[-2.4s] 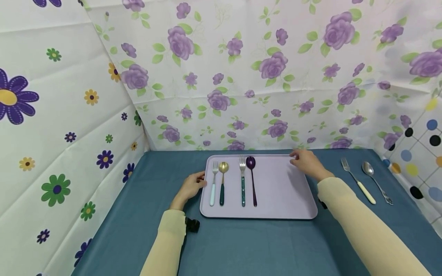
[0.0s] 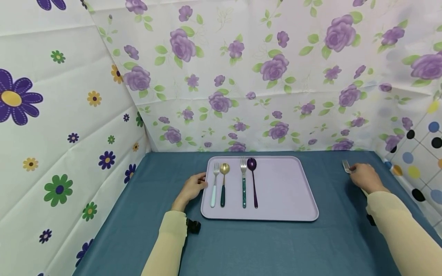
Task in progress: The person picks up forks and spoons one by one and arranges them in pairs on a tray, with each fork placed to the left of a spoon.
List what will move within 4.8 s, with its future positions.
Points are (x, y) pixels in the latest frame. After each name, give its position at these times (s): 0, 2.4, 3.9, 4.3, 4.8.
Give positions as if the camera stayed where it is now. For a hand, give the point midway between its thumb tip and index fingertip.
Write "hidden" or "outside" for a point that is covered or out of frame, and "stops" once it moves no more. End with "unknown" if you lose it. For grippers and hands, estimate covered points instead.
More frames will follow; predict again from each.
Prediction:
fork with cream handle: (360, 183) (351, 181) (317, 176) (311, 176) (301, 176)
right hand: (347, 171) (339, 171) (307, 166) (302, 167) (292, 167)

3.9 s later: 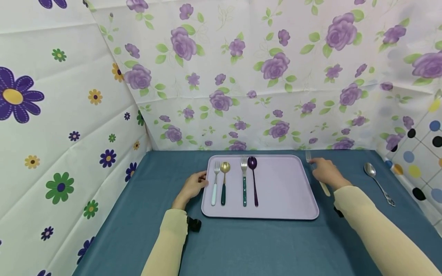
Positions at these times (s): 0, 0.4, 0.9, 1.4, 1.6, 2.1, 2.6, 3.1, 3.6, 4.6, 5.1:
fork with cream handle: (318, 175) (311, 175) (301, 175) (292, 177) (289, 178) (282, 180) (279, 182) (276, 182) stops
right hand: (308, 165) (302, 166) (293, 166) (284, 168) (280, 169) (274, 172) (271, 175) (271, 177) (271, 178) (274, 167) (288, 162)

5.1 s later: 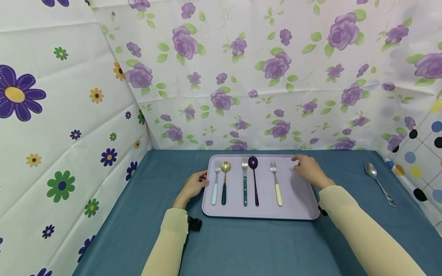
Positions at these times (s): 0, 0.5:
right hand: (289, 162) (305, 162)

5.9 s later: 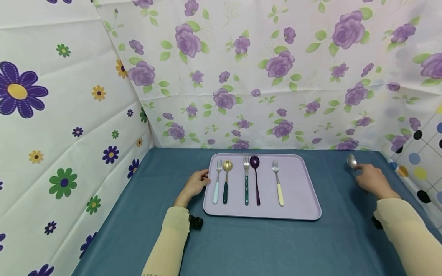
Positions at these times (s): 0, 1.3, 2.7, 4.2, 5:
silver spoon with ornate handle: hidden (321, 173) (295, 178) (288, 180) (288, 184)

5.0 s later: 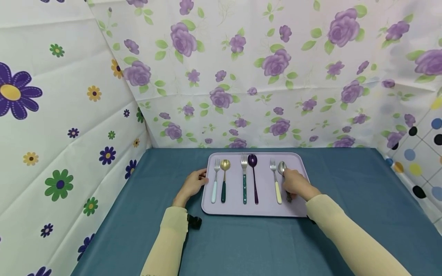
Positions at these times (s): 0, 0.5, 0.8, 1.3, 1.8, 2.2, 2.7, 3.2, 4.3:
left hand: (206, 172) (206, 172) (205, 172) (205, 172) (205, 172) (204, 167) (230, 158) (242, 152) (246, 142)
right hand: (281, 182) (281, 182) (280, 183) (280, 181) (280, 175) (279, 172) (271, 165) (264, 157) (258, 142)

